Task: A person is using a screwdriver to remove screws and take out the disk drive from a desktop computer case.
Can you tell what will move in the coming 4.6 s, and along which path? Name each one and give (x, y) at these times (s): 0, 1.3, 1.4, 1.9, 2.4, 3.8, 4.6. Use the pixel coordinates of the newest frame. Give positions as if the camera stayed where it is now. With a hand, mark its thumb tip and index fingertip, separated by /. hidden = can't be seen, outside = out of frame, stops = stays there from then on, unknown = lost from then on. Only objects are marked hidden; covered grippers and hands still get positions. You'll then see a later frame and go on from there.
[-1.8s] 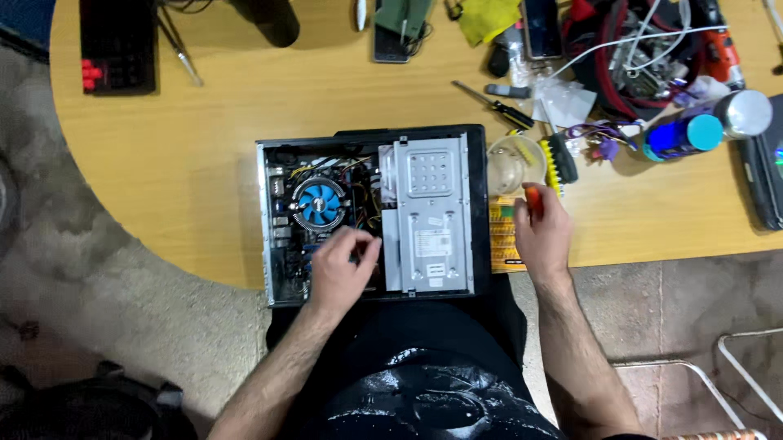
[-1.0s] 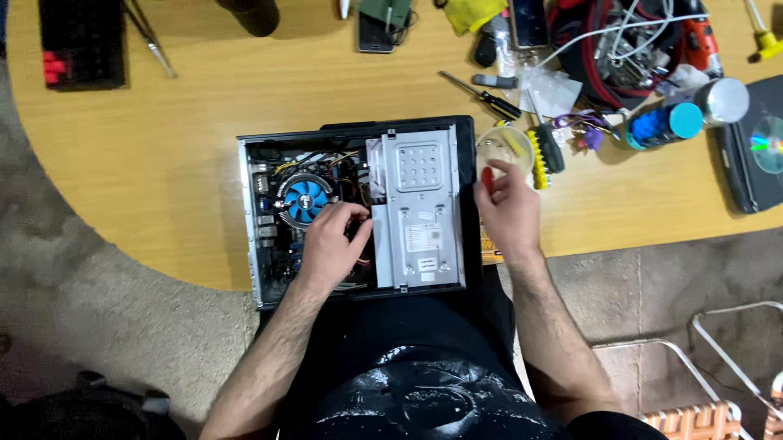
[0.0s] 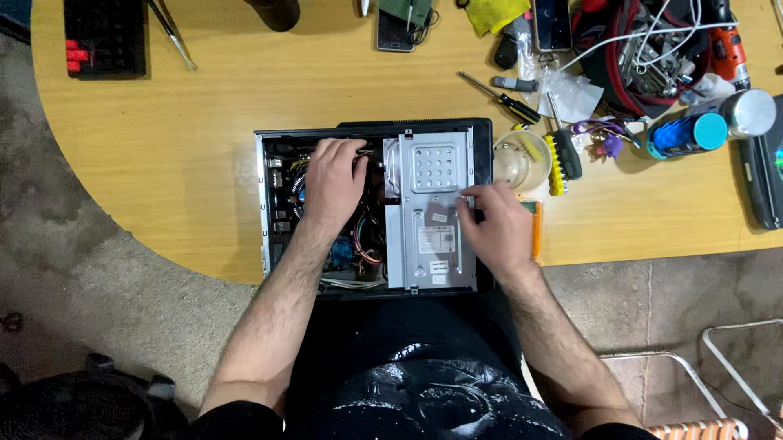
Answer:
left hand: (364, 160)/(365, 144) (373, 166)/(376, 152) (373, 167)/(376, 151) (337, 215)/(340, 205) (353, 274)/(356, 267) (358, 258)/(366, 258) (358, 258)/(361, 261)
right hand: (459, 201)/(462, 195) (401, 182)/(400, 168) stops

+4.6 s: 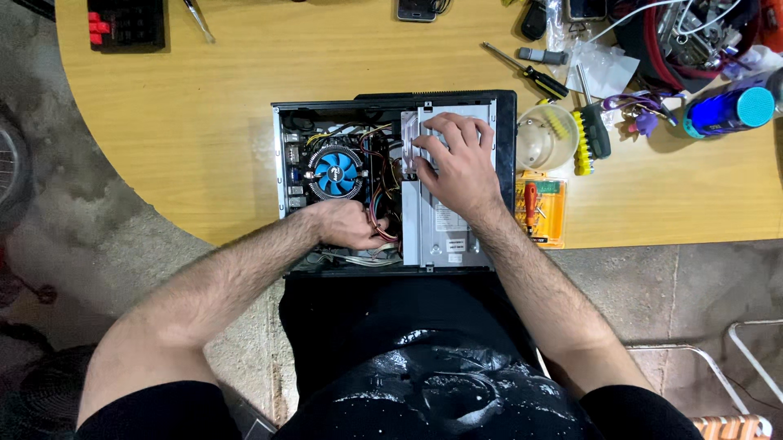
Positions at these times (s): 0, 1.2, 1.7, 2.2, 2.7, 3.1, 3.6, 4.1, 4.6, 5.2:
black SATA data cable: (389, 230) (388, 230) (374, 229) (358, 233) (324, 246) (328, 282) (359, 273) (375, 260) (322, 247) (280, 253)
left hand: (372, 235)/(374, 237) (373, 233)/(380, 231) (355, 236)/(365, 235) (351, 225)/(345, 223) (299, 215)/(283, 237) (300, 250)/(296, 268) (338, 309)/(338, 288) (353, 301)/(354, 295) (263, 281)/(257, 297) (205, 273)/(200, 284)
right hand: (418, 155)/(419, 142) (418, 157)/(420, 141) (416, 154)/(418, 140) (417, 155)/(418, 142) (417, 155)/(418, 142) (419, 154)/(418, 142) (390, 186)/(370, 179) (367, 149)/(370, 158) (380, 215)/(376, 205) (379, 212)/(371, 217)

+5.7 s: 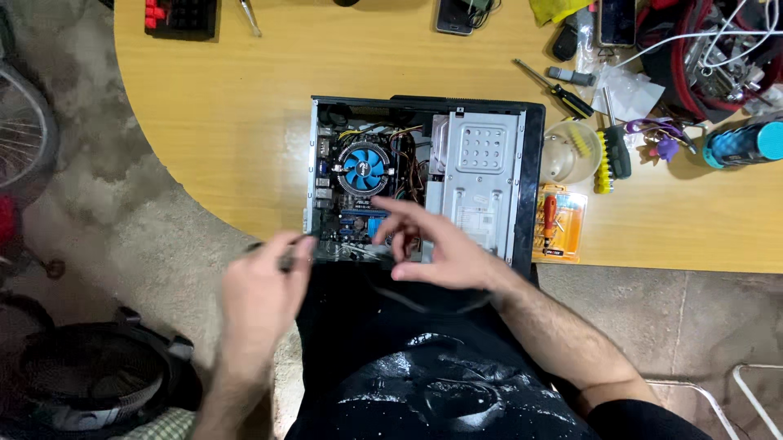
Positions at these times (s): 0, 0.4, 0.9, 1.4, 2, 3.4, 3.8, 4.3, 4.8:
black SATA data cable: (391, 293) (395, 228) (406, 180) (395, 95) (369, 74) (373, 67) stops
left hand: (310, 245)/(305, 244) (342, 230)/(350, 202) (312, 190)/(311, 190) (300, 104)/(303, 98) (309, 135)/(306, 129) (418, 139)/(427, 124) stops
right hand: (390, 278)/(376, 201) (467, 303)/(438, 285) (522, 226)/(512, 217) (541, 89)/(526, 90) (484, 84)/(485, 81) (434, 165)/(427, 156) stops

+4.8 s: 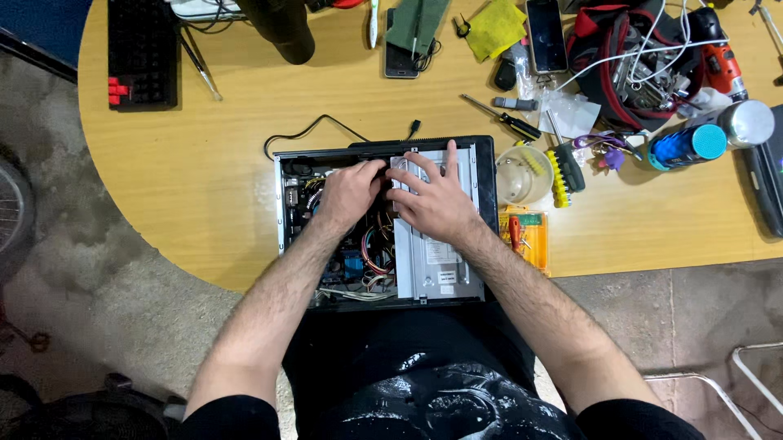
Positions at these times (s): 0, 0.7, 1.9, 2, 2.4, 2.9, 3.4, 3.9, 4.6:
left hand: (379, 180)/(385, 165) (379, 179)/(385, 164) (381, 178)/(386, 159) (382, 177)/(387, 160) (383, 176)/(385, 162) (381, 176)/(384, 163) (374, 178)/(375, 163) (367, 238)/(370, 222) (376, 268)/(386, 235)
right hand: (395, 200)/(389, 196) (395, 201)/(389, 195) (396, 199)/(388, 179) (396, 200)/(385, 187) (395, 200)/(386, 188) (396, 200)/(388, 190) (396, 199)/(385, 188) (398, 189)/(391, 171) (412, 184)/(397, 171)

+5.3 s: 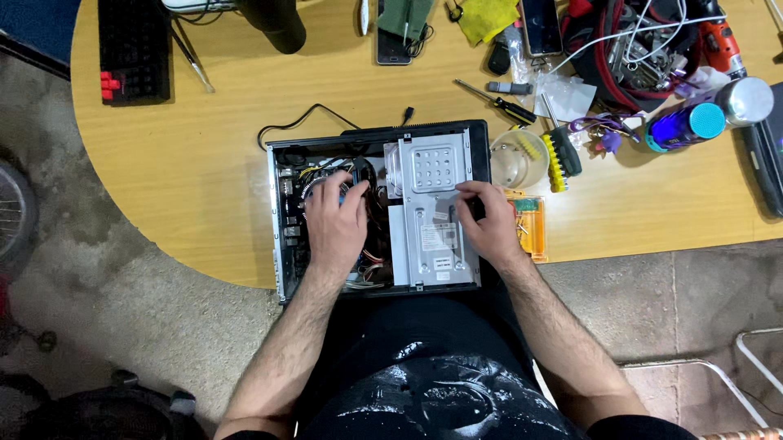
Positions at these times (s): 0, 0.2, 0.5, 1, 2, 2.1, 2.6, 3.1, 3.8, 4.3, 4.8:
silver metal drive cage with disk drives: (432, 210) (432, 210) (432, 210) (431, 209) (430, 211) (429, 210) (429, 210) (428, 211) (423, 212) (444, 208) (470, 206)
left hand: (359, 199)/(364, 186) (393, 221)/(389, 194) (396, 216)/(374, 181) (414, 258)/(384, 227) (410, 232)/(392, 216) (414, 235)/(388, 217) (432, 227)/(408, 213) (425, 224)/(402, 209) (422, 218)/(395, 198) (447, 240)/(423, 193) (458, 249)/(430, 200)
right hand: (460, 201)/(459, 188) (468, 198)/(465, 188) (477, 195)/(463, 189) (484, 193)/(474, 177) (484, 193)/(478, 174) (484, 191)/(479, 172) (483, 193)/(480, 171) (480, 193)/(474, 174) (476, 193)/(469, 173) (473, 193)/(463, 174) (461, 223)/(485, 173)

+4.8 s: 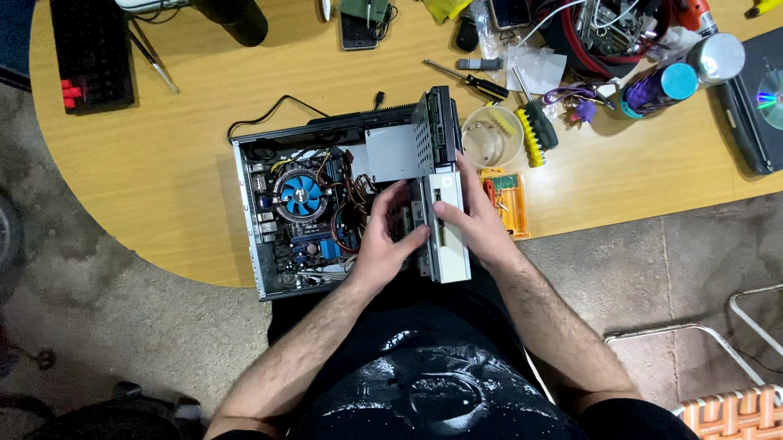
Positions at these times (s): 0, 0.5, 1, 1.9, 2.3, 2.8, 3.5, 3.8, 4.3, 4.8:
silver metal drive cage with disk drives: (442, 186) (425, 189) (429, 189) (391, 205) (396, 202) (387, 210) (378, 229) (373, 241) (382, 221) (399, 222)
left hand: (431, 230)/(402, 183) (412, 201)/(408, 179) (430, 210)/(414, 177) (358, 220)/(385, 206) (358, 202)/(342, 224) (345, 222)/(337, 217) (335, 217)/(369, 234) (343, 226)/(375, 245) (361, 232)/(356, 221) (366, 236)/(351, 213)
right hand: (431, 202)/(454, 151) (420, 202)/(437, 150) (424, 210)/(440, 155) (431, 189)/(433, 177) (440, 187)/(435, 180) (440, 193)/(427, 207) (424, 223)/(411, 222) (401, 289)/(393, 236) (408, 231)/(413, 188) (431, 192)/(420, 190)

